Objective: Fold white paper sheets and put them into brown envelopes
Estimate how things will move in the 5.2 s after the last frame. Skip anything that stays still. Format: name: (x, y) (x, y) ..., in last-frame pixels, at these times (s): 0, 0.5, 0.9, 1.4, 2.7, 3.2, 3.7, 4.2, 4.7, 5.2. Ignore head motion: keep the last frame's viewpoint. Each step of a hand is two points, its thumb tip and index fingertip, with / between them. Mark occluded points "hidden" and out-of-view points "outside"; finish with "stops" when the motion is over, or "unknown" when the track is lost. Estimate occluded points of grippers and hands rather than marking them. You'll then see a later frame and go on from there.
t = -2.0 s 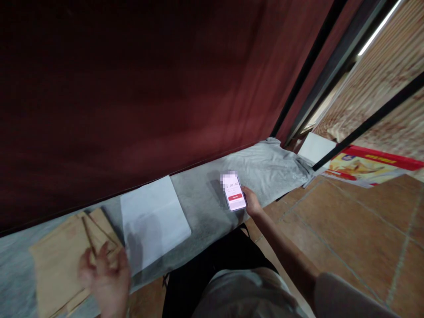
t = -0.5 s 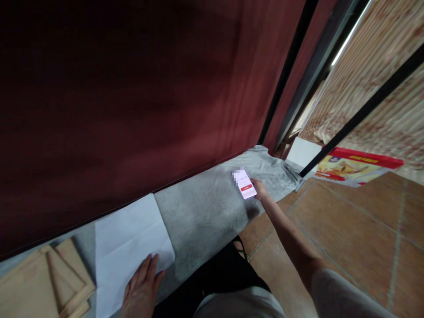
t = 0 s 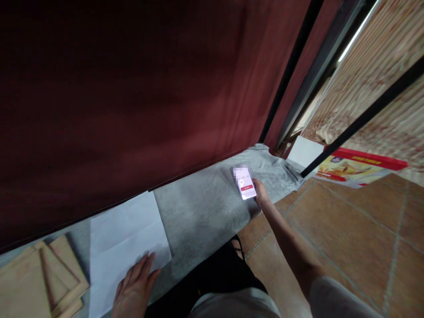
white paper sheet: (127, 246) (126, 246) (126, 246) (131, 246) (185, 240) (179, 195) (196, 219) (195, 224) stops
stack of white paper: (128, 249) (128, 249) (128, 249) (128, 249) (128, 249) (128, 249) (126, 250) (111, 264) stops
left hand: (153, 273)/(157, 251) (147, 276)/(154, 259) (149, 272)/(152, 259) (161, 267)/(168, 256) (162, 247)/(162, 239) (156, 225)/(163, 219) (174, 240)/(173, 226) (158, 257)/(164, 240) (206, 217)/(206, 207) (185, 207)/(181, 197)

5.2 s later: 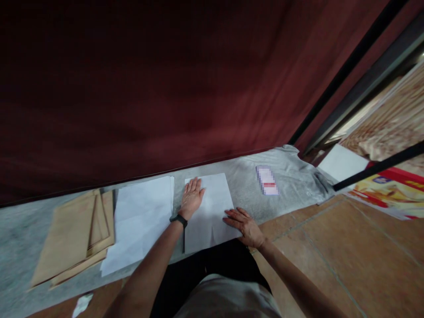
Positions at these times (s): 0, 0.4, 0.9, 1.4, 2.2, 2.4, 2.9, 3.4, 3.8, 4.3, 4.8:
white paper sheet: (211, 210) (210, 207) (209, 208) (211, 205) (210, 202) (211, 202) (210, 205) (210, 205) (209, 208) (211, 208) (211, 202)
left hand: (205, 191)/(201, 182) (219, 250)/(222, 229) (202, 243)/(214, 230) (209, 237)/(216, 224) (202, 238)/(214, 225) (203, 239)/(214, 225) (221, 224)/(221, 210) (204, 204)/(203, 193) (195, 250)/(203, 231) (186, 243)/(201, 234) (193, 224)/(195, 223)
right hand: (235, 238)/(223, 222) (236, 236)/(224, 222) (239, 218)/(227, 215) (200, 207)/(194, 199) (228, 223)/(220, 212) (240, 240)/(230, 226) (239, 234)/(227, 224) (237, 234)/(226, 224) (237, 234)/(228, 226) (240, 230)/(231, 226) (237, 216)/(234, 216)

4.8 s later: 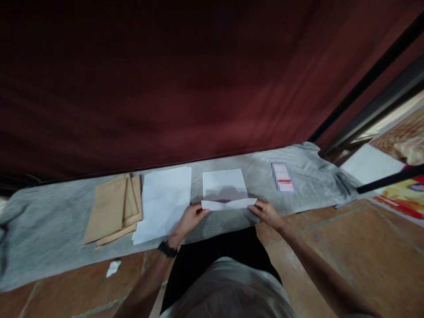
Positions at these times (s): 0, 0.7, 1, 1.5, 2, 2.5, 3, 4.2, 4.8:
white paper sheet: (225, 192) (225, 186) (224, 183) (222, 187) (224, 194) (226, 205) (226, 205) (237, 171) (223, 193)
left hand: (208, 210)/(210, 210) (209, 198)/(206, 201) (207, 194)/(204, 201) (205, 197)/(202, 205) (209, 213)/(211, 210) (205, 223)/(216, 215) (198, 232)/(218, 220) (204, 196)/(203, 194) (204, 196)/(202, 201)
right hand: (250, 207)/(247, 208) (246, 188)/(249, 195) (244, 183)/(245, 188) (243, 187)/(242, 188) (246, 206)/(242, 204) (253, 218)/(239, 212) (255, 225)/(241, 216) (262, 180)/(261, 185) (241, 189)/(240, 176)

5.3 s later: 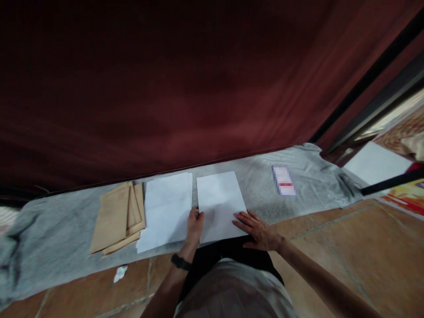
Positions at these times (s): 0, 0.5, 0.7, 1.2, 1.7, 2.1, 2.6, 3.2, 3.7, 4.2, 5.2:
white paper sheet: (221, 204) (220, 204) (221, 206) (221, 202) (221, 197) (220, 192) (219, 189) stops
left hand: (202, 212)/(201, 212) (232, 209)/(232, 197) (230, 197)/(230, 187) (222, 238)/(226, 218) (206, 222)/(207, 222) (203, 199)/(203, 205) (201, 188)/(200, 192) (202, 185)/(199, 187) (201, 185)/(198, 186) (222, 193)/(220, 183) (212, 192)/(206, 183)
right hand: (244, 242)/(234, 222) (249, 233)/(234, 223) (249, 232)/(234, 222) (245, 230)/(235, 221) (243, 214)/(240, 212) (238, 195)/(240, 195) (235, 184)/(239, 183) (229, 183)/(230, 174) (221, 191)/(221, 181) (224, 191)/(222, 182) (231, 188)/(232, 178)

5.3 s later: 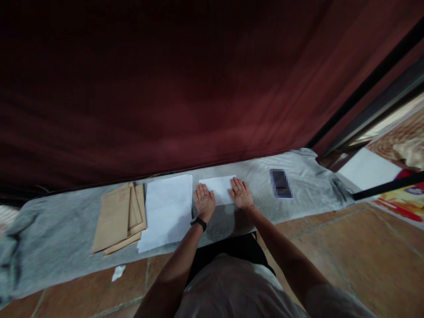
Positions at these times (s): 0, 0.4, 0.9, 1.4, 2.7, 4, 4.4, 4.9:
left hand: (212, 193)/(205, 184) (223, 189)/(219, 180) (212, 194)/(206, 185) (212, 195)/(206, 185) (219, 201)/(216, 191) (223, 214)/(219, 201) stops
right hand: (230, 191)/(232, 181) (230, 190)/(232, 181) (230, 189)/(231, 180) (217, 193)/(217, 183) (222, 204)/(220, 194) (226, 209)/(227, 198) (230, 208)/(234, 196) (223, 204)/(223, 194)

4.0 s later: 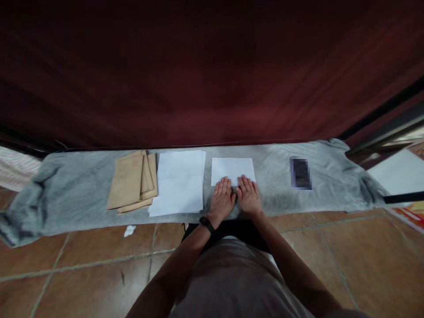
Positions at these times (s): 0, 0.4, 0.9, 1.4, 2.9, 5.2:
left hand: (234, 195)/(230, 181) (235, 196)/(230, 181) (236, 196)/(230, 182) (236, 188)/(232, 176) (233, 172)/(231, 163) (238, 196)/(241, 193)
right hand: (237, 190)/(239, 179) (241, 190)/(247, 179) (235, 184)/(235, 175) (241, 184)/(242, 174) (241, 172)/(242, 163) (252, 180)/(250, 178)

